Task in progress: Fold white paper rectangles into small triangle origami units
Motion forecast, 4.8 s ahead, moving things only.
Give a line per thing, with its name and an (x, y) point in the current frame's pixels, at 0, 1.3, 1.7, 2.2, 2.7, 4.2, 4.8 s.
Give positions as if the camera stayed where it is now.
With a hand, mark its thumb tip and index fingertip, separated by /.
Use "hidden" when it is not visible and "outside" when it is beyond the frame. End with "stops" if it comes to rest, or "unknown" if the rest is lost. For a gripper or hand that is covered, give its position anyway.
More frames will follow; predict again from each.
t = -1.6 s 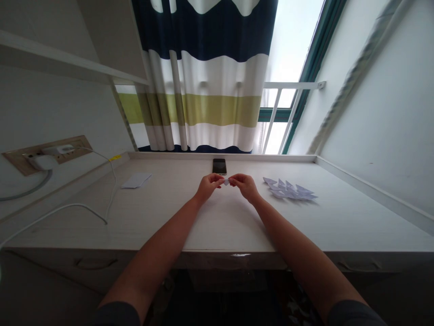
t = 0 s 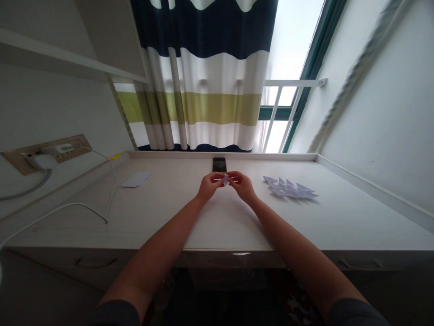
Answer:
right hand: (227, 180)/(225, 176) (225, 180)/(226, 180) (226, 179)/(227, 181) (224, 181)/(226, 181) (226, 181)/(226, 181) (232, 174)/(234, 175) (227, 179)/(227, 178)

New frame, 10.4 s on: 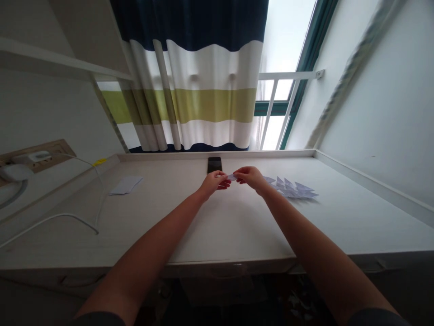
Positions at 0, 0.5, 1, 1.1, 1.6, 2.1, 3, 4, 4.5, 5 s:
small folded white paper origami piece: (231, 177) (263, 169) (267, 175) stops
white paper rectangle: (126, 185) (126, 185) (126, 185) (126, 185) (126, 185) (126, 185) (129, 186) (118, 175) (172, 174) (218, 181)
left hand: (228, 177)/(227, 179) (258, 167)/(258, 169) (264, 172)/(264, 174) (265, 172)/(264, 174) (240, 167)/(242, 168) (163, 182)/(165, 184) (128, 187)/(129, 188) (102, 176)/(105, 175) (164, 174)/(164, 175) (210, 176)/(214, 175)
right hand: (233, 176)/(233, 177) (268, 168)/(265, 168) (274, 174)/(270, 174) (274, 174)/(269, 174) (255, 165)/(253, 165) (183, 188)/(181, 187) (143, 196)/(138, 198) (145, 188)/(142, 189) (175, 171)/(176, 172) (223, 176)/(220, 176)

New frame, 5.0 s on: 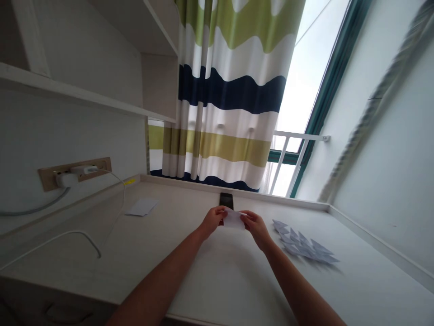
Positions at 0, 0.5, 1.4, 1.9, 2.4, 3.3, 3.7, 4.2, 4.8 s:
white paper rectangle: (234, 219) (229, 226) (235, 227) (234, 225) (234, 224) (232, 222) (231, 219) (234, 224) (235, 228)
left hand: (228, 213)/(231, 212) (230, 222)/(227, 208) (236, 226)/(235, 227) (235, 224)/(234, 225) (234, 223)/(233, 224) (232, 221)/(231, 224) (231, 219)/(230, 221) (233, 223)/(233, 224) (234, 226)/(233, 227)
right hand: (240, 215)/(237, 214) (233, 228)/(234, 222) (236, 227)/(237, 228) (238, 224)/(237, 225) (238, 224)/(238, 225) (237, 226)/(238, 228) (236, 227)/(238, 228) (240, 224)/(241, 226) (242, 222)/(243, 222)

